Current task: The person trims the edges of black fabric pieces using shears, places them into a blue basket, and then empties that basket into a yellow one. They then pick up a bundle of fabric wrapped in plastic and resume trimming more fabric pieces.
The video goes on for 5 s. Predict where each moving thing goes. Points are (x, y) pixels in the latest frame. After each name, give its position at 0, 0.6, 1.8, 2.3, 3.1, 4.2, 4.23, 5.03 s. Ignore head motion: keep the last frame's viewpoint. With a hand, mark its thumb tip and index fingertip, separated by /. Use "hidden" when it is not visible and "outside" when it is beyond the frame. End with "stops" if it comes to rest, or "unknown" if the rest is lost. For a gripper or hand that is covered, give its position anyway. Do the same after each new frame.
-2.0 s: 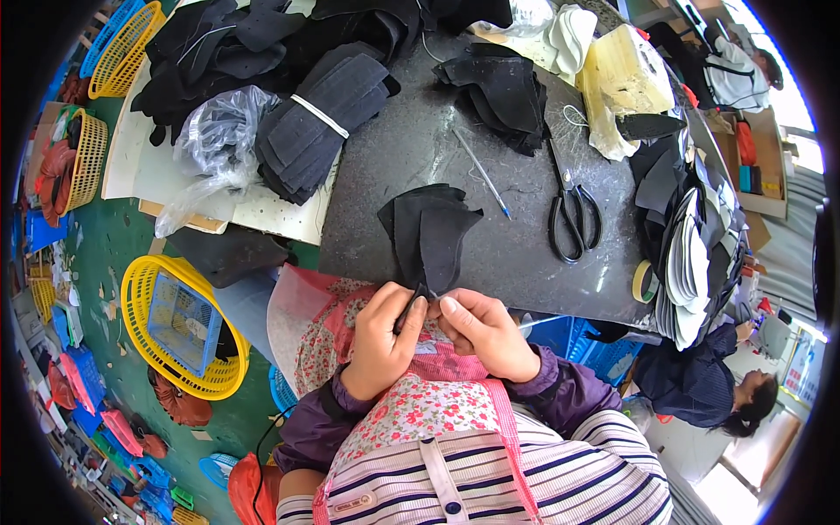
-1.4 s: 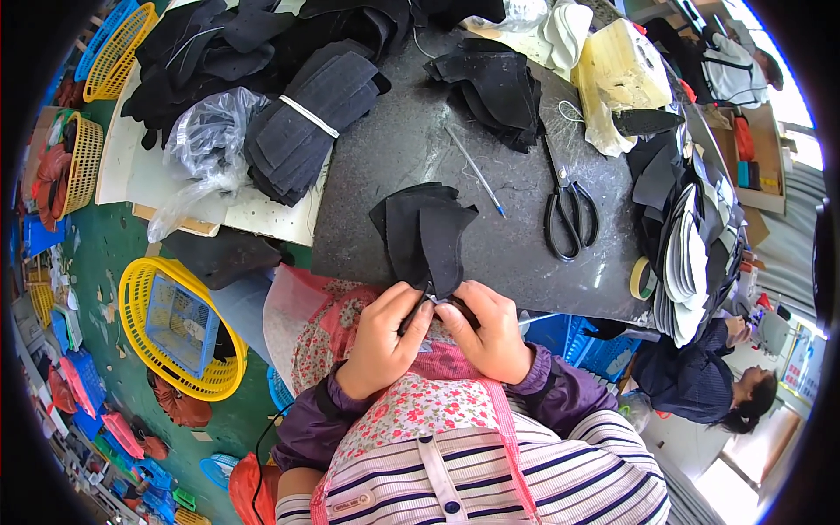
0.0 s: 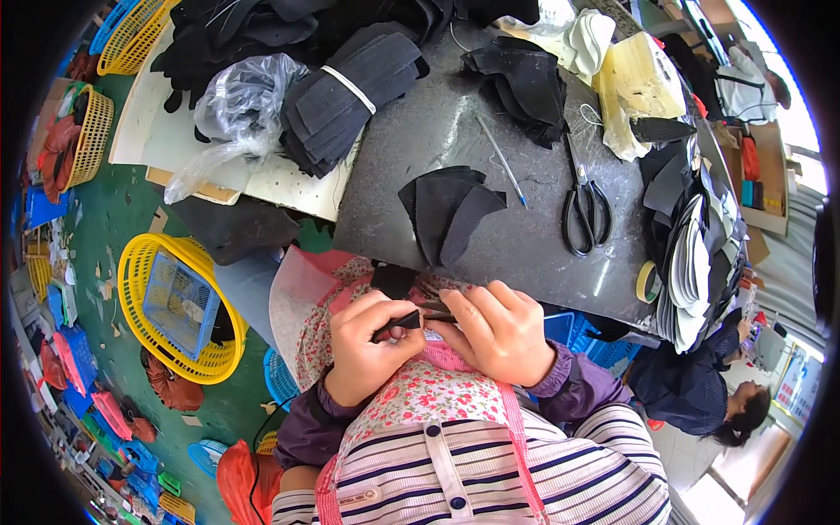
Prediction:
small thread snips: (438, 311) (444, 346) (453, 285) (451, 284) (445, 296) (511, 217) (504, 215) (485, 281)
black fabric piece: (398, 324) (400, 328) (470, 219) (470, 219) (470, 219) hidden hidden hidden
black fabric piece: hidden hidden (417, 307) (422, 307) (428, 319) (461, 225) (459, 222) (472, 214)
black fabric piece: hidden hidden hidden hidden hidden (401, 285) (405, 279) (432, 286)
left hand: (414, 322)/(412, 311) (391, 326)/(404, 302) (423, 286)/(418, 292) (430, 296)/(423, 298) (423, 300)/(415, 298) (410, 293)/(404, 274) (413, 287)/(408, 271) (445, 283)/(445, 274)
right hand: (442, 324)/(450, 292) (411, 366)/(422, 313) (457, 271)/(449, 305) (453, 271)/(449, 304) (429, 322)/(434, 291) (488, 219)/(496, 210) (484, 216)/(492, 205) (474, 281)/(480, 270)

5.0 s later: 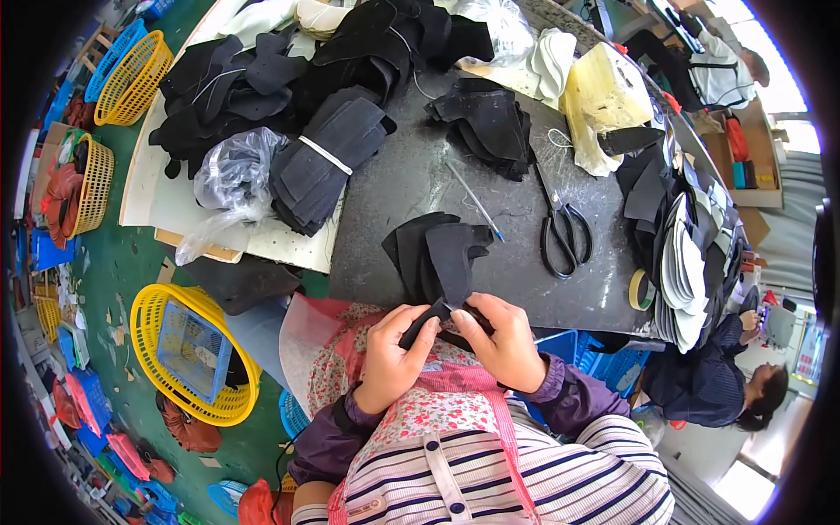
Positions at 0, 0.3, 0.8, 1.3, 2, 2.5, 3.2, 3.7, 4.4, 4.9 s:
small thread snips: (470, 315) (460, 318) (460, 316) (469, 314) (456, 351) (503, 237) (443, 327) (448, 351) (553, 268) (473, 269)
black fabric piece: (421, 324) (417, 321) (421, 321) (424, 320) (404, 361) (447, 262) (448, 261) (448, 261) (448, 261) hidden
black fabric piece: hidden hidden hidden hidden hidden (416, 334) (420, 336) (426, 366) (490, 315) (447, 263)
black fabric piece: hidden hidden hidden hidden hidden hidden hidden hidden (411, 361) (404, 315)
left hand: (433, 321)/(433, 312) (428, 318)/(431, 309) (432, 318)/(435, 308) (436, 319)/(438, 309) (425, 347)/(420, 325) (418, 327)/(414, 315) (427, 328)/(422, 323) (425, 351)/(426, 339) (429, 375)/(425, 354) (415, 325)/(422, 319)
right hand: (460, 316)/(465, 305) (458, 322)/(465, 308) (459, 319)/(465, 305) (458, 317)/(461, 305) (430, 364)/(438, 345) (473, 233)/(483, 234) (445, 325)/(448, 333) (421, 366)/(427, 337) (508, 270)/(490, 257) (457, 263)/(460, 232)

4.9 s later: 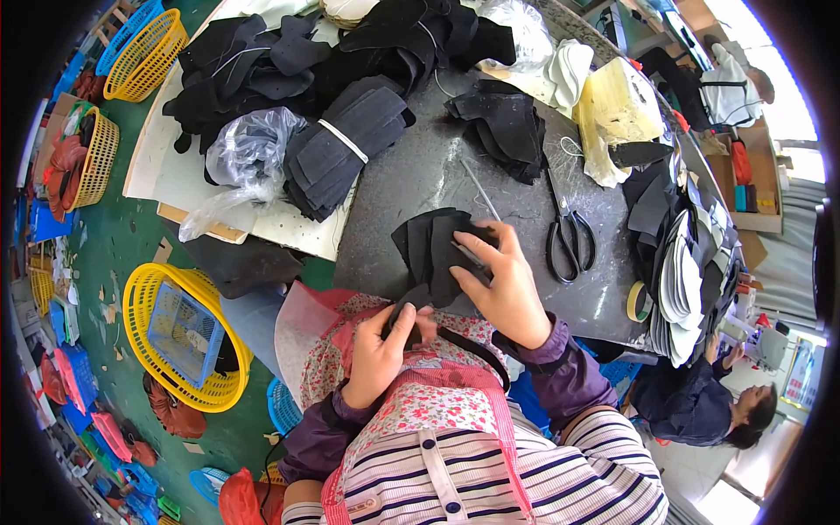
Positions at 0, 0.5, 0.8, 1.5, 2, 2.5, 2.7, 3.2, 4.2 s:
small thread snips: (480, 266) (440, 312) (442, 308) (448, 308) hidden hidden hidden (442, 313) (454, 344)
black fabric piece: (408, 308) (401, 312) (401, 314) (405, 316) (393, 347) (434, 260) (424, 260) (450, 251) (450, 251)
black fabric piece: hidden hidden hidden hidden hidden (390, 316) (390, 324) (416, 318) (423, 347)
left hand: (419, 319)/(425, 314) (408, 309)/(414, 303) (412, 309)/(419, 303) (416, 314)/(422, 309) (390, 345)/(388, 332) (379, 311)/(387, 314) (385, 300)/(391, 305) (425, 321)/(421, 320) (416, 334)/(407, 311)
right hand: (465, 259)/(469, 229) (453, 308)/(445, 330) (453, 301)/(443, 333) (450, 293)/(444, 327) (416, 357)/(425, 335) (448, 238)/(463, 231) (440, 243)/(467, 230) (454, 306)/(452, 333) (422, 364)/(431, 338)

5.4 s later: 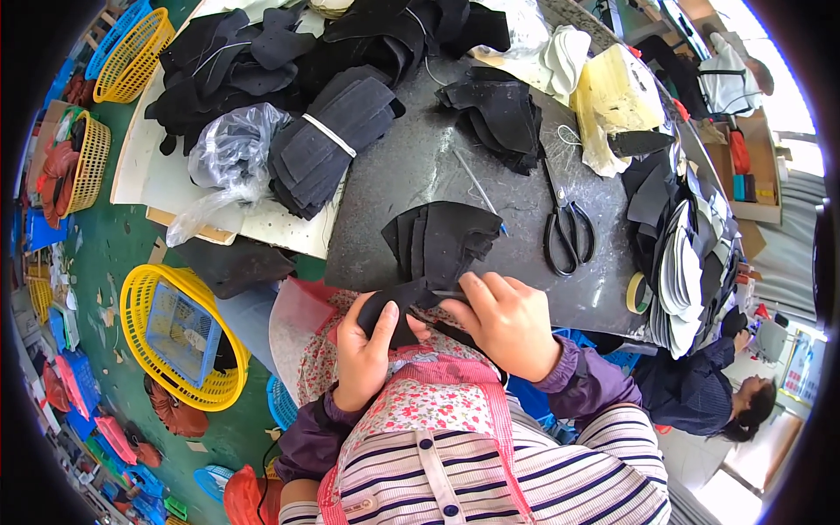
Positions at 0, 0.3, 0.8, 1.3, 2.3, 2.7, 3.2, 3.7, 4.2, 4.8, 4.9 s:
small thread snips: (450, 295) (449, 297) (443, 304) (440, 298) (430, 322) (441, 310) (459, 342) (513, 242) (446, 328) (449, 327) (459, 334)
black fabric piece: (391, 311) (394, 310) (402, 309) (408, 315) (386, 320) (403, 323) (384, 337) (449, 252) stops
black fabric piece: hidden hidden hidden hidden hidden hidden hidden (394, 312) (413, 322) (421, 325) (422, 326)
left hand: (390, 303)/(400, 300) (395, 303)/(404, 300) (395, 300)/(410, 300) (394, 303)/(416, 301) (380, 305)/(393, 300) (395, 309)/(407, 306) (383, 332)/(389, 325) (409, 322)/(405, 316) (420, 322)/(419, 322) (425, 324)/(423, 325) (428, 327)/(428, 328)
right hand: (451, 307)/(467, 288) (450, 309)/(468, 289) (447, 309)/(441, 316) (441, 299)/(431, 314) (441, 329)/(431, 337) (446, 313)/(429, 324) (431, 353)/(434, 328) (477, 241)/(489, 226) (449, 335)/(443, 341) stops

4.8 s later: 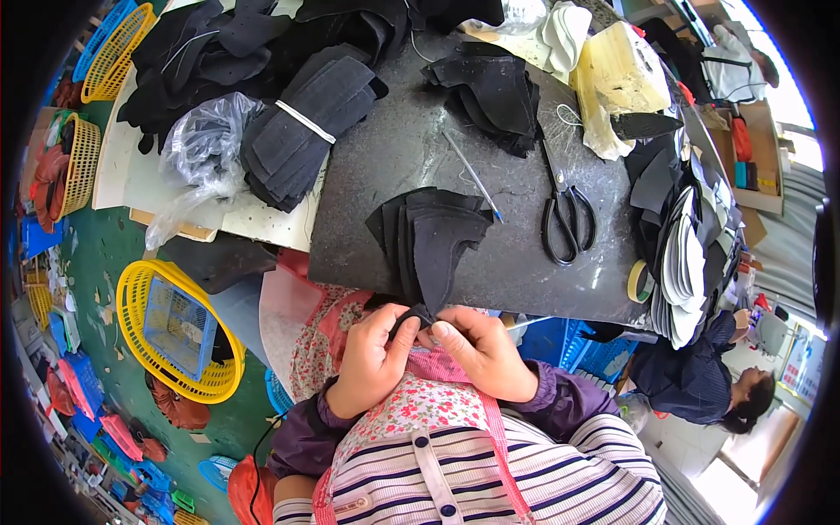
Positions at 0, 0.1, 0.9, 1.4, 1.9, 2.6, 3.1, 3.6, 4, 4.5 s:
small thread snips: (440, 322) (450, 328) (432, 369) (514, 220) (440, 318) (448, 304) (491, 350) (528, 241) (436, 315) (439, 316)
black fabric piece: (411, 319) (412, 320) (408, 366) (441, 241) (452, 242) (452, 242) (452, 242) hidden hidden hidden
black fabric piece: hidden hidden hidden (385, 309) (400, 306) (416, 316) (410, 365) (450, 243) stops
left hand: (415, 319)/(413, 319) (417, 322)/(419, 322) (394, 360)/(392, 343) (394, 317)/(402, 317) (407, 309)/(412, 305) (421, 322)/(420, 316) (420, 363)/(421, 341) (404, 308)/(406, 307) (412, 317)/(415, 316) (417, 318)/(422, 324)
right hand: (437, 329)/(433, 333) (436, 326)/(435, 329) (405, 377)/(412, 353) (476, 223)/(483, 227) (470, 309)/(457, 319) (456, 308)/(435, 330) (441, 378)/(444, 347) (507, 228)/(507, 218) (444, 320)/(433, 338) (449, 317)/(435, 338)

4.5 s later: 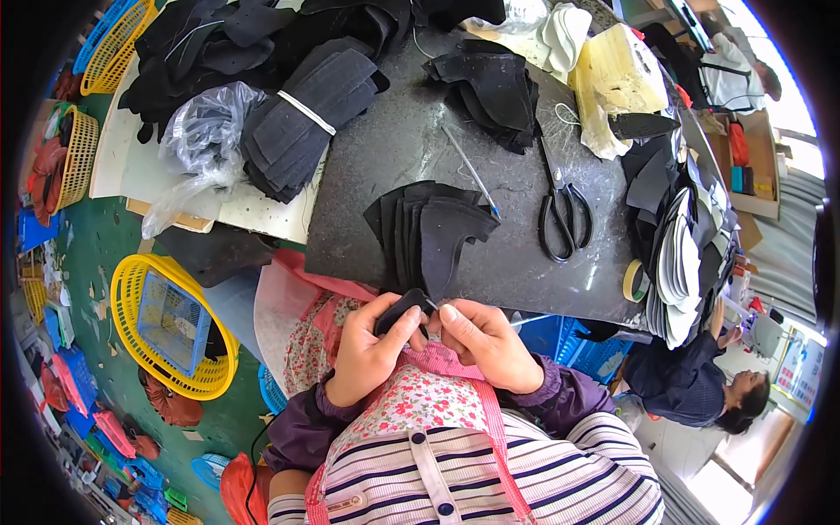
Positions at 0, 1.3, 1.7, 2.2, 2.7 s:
small thread snips: (436, 310) (579, 243) (531, 226) (455, 317) (460, 318)
black fabric piece: (402, 311) (466, 279) (456, 253) stops
black fabric piece: hidden (396, 333) (387, 308) (404, 325) (404, 324)
left hand: (413, 312)/(419, 319) (394, 353)/(396, 323) (403, 310)/(396, 299) (421, 329)/(418, 316) (417, 325)/(419, 319)
right hand: (446, 311)/(431, 333) (523, 246)/(523, 261) (525, 217)/(531, 213) (439, 319)/(433, 314) (439, 316)/(441, 306)

